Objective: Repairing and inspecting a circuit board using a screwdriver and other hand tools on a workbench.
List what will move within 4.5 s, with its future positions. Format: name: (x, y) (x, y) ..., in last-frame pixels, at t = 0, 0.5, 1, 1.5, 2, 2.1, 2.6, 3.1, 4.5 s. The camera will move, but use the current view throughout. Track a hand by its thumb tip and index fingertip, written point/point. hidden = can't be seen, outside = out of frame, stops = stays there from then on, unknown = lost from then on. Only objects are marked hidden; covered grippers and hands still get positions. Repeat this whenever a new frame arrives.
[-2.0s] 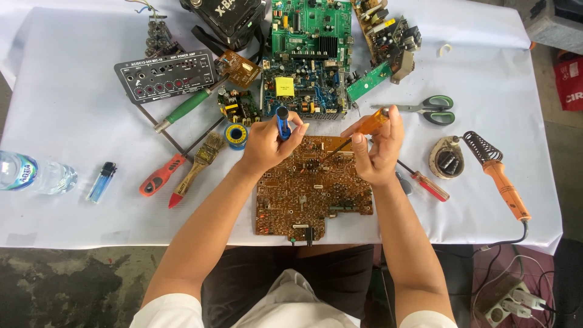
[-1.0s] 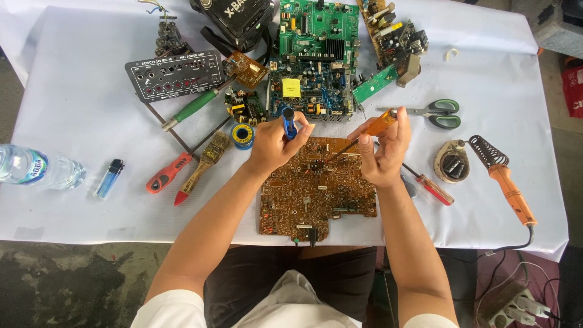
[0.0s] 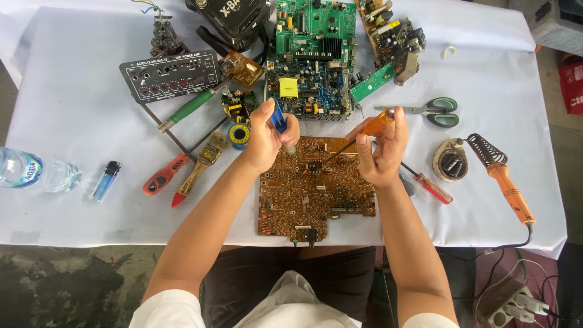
orange-handled screwdriver: (362, 136) (360, 136) (361, 136) (361, 136) (360, 137) (360, 137) (348, 136) (341, 141) (312, 145)
left hand: (264, 100)/(283, 137) (285, 114)/(290, 137) (283, 115)/(302, 123) (306, 123)/(307, 133) (305, 131)/(304, 138) (301, 128)/(302, 125) (303, 123)/(265, 82) (301, 123)/(269, 90) (296, 136)/(281, 104)
right hand: (366, 136)/(400, 110) (364, 136)/(399, 110) (365, 136)/(398, 111) (365, 137)/(399, 112) (360, 138)/(399, 112) (360, 137)/(403, 111) (339, 144)/(388, 116) (329, 150)/(379, 118) (314, 143)/(324, 115)

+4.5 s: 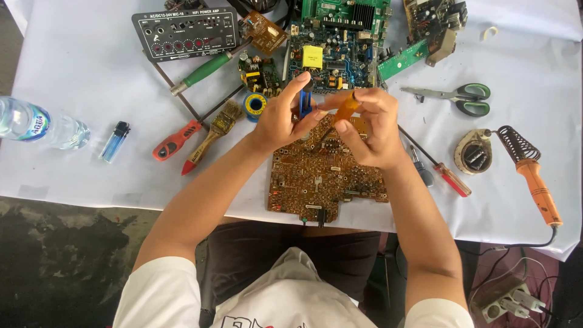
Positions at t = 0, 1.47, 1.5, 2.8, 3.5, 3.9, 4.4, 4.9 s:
blue and silver desoldering pump: (303, 106) (307, 106) (307, 106) (296, 113) (297, 120) (297, 118) (308, 119) (305, 112)
orange-handled screwdriver: (338, 121) (354, 117) stops
left hand: (319, 110)/(307, 73) (322, 113)/(309, 75) (322, 113)/(309, 75) (299, 99)/(301, 78) (293, 115)/(338, 102) (293, 114)/(328, 132) (315, 123)/(336, 122) (313, 117)/(330, 120)
right hand: (339, 119)/(356, 89) (349, 124)/(396, 92) (348, 125)/(392, 92) (349, 123)/(389, 98) stops

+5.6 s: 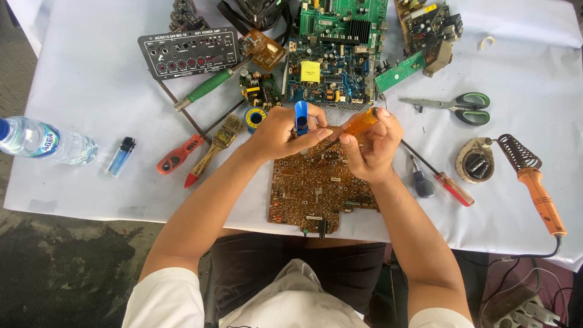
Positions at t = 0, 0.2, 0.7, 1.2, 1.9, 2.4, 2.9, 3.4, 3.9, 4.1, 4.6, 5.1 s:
blue and silver desoldering pump: (302, 124) (300, 121) (301, 119) (301, 121) (301, 126) (295, 123) (310, 141) (312, 141) (308, 136) (312, 138) (312, 142) (297, 123)
orange-handled screwdriver: (349, 131) (348, 131) (348, 132) (348, 131) (348, 130) (349, 134) (366, 123) (355, 125) (355, 130) (353, 131) (354, 130) (338, 138)
left hand: (322, 132)/(325, 126) (321, 129)/(324, 121) (322, 127)/(325, 125) (322, 123)/(323, 129) (324, 131)/(322, 131) (310, 116)/(317, 117) (334, 152)/(334, 124) (333, 150)/(335, 126) (330, 142)/(329, 119) (333, 145)/(333, 125) (330, 146)/(335, 133) (313, 118)/(316, 114)
right hand: (343, 136)/(379, 110) (343, 136)/(378, 109) (343, 135)/(378, 109) (343, 135)/(379, 109) (345, 133)/(374, 109) (345, 134)/(386, 109) (364, 122)/(421, 95) (351, 129)/(395, 92) (350, 128)/(393, 92) (351, 130)/(388, 95) (353, 129)/(390, 94) (330, 143)/(368, 103)

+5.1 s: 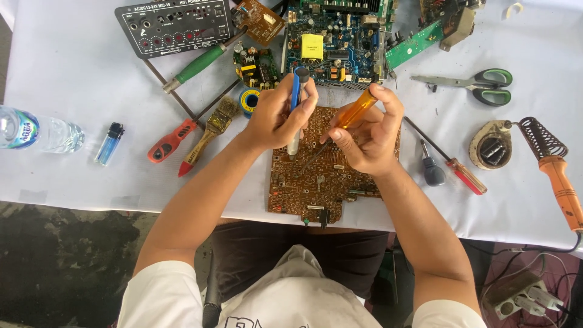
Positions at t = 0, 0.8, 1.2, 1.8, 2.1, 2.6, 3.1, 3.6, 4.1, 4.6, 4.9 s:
blue and silver desoldering pump: (297, 109) (294, 110) (286, 104) (288, 109) (285, 107) (284, 114) (289, 115) (294, 113) (295, 104) stops
orange-handled screwdriver: (342, 126) (338, 130) (338, 129) (338, 129) (338, 129) (337, 130) (336, 130) (336, 132) (337, 135) (334, 135) (332, 136)
left hand: (314, 104)/(318, 99) (308, 105)/(317, 87) (299, 95)/(311, 72) (280, 79)/(297, 121) (277, 76)/(293, 120) (282, 107)/(297, 132) (295, 115)/(318, 119) (302, 119)/(318, 113) (319, 111)/(323, 94) (320, 105)/(321, 96) (320, 108)/(322, 101)
right hand: (334, 130)/(378, 87) (330, 138)/(372, 94) (332, 133)/(373, 91) (331, 136)/(370, 94) (330, 138)/(371, 94) (330, 136)/(369, 95) (328, 138)/(366, 96) (329, 138)/(368, 95) (328, 140)/(367, 98) (328, 143)/(368, 100) (330, 144)/(364, 102)

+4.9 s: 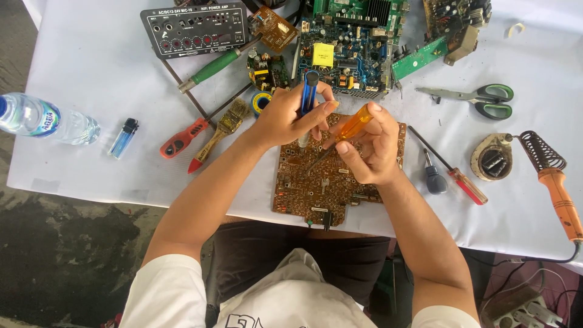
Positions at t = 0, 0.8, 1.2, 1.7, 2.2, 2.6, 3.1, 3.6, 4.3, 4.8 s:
blue and silver desoldering pump: (307, 106) (304, 111) (307, 109) (306, 109) (306, 109) (305, 110) (306, 110) (305, 108) (307, 107) (291, 104)
orange-handled screwdriver: (342, 136) (341, 134) (349, 133) (341, 144) (337, 149) (335, 149) (334, 149) (334, 145) (338, 145) (406, 113)
left hand: (331, 109)/(333, 103) (330, 110)/(334, 102) (329, 112)/(334, 102) (329, 110)/(333, 101) (329, 110)/(331, 101) (328, 111)/(330, 101) (329, 111)/(331, 101) (328, 111)/(331, 102) (329, 111)/(331, 103) (299, 88)/(306, 80)
right hand: (338, 145)/(374, 104) (332, 146)/(376, 99) (351, 132)/(389, 94) (343, 140)/(366, 102) (336, 149)/(360, 110) (337, 151)/(356, 112) (336, 150)/(354, 110) (330, 152)/(357, 113) (327, 154)/(361, 104) (420, 94)/(461, 73)

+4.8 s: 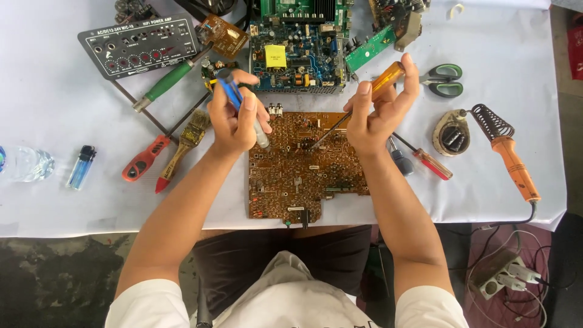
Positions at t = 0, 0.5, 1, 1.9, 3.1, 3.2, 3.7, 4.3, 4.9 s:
blue and silver desoldering pump: (244, 110) (226, 93) (196, 181) (208, 178) (183, 174) stops
orange-handled screwdriver: (359, 105) (357, 104) (358, 98) (364, 100) (383, 169) (382, 168) (383, 167) (383, 165) (377, 127)
left hand: (249, 94)/(257, 84) (232, 79)/(195, 41) (196, 189)/(187, 187) (205, 197)/(203, 196) (283, 162)/(273, 133) (286, 155)/(273, 123) (306, 115)/(294, 79) (288, 136)/(259, 128) (296, 158)/(275, 143)
right hand: (368, 85)/(402, 60) (360, 84)/(393, 56) (356, 86)/(392, 58) (366, 88)/(405, 71) (375, 183)/(381, 193) (375, 182)/(381, 192) (379, 184)/(381, 179) (378, 177)/(383, 166) (356, 150)/(371, 133)

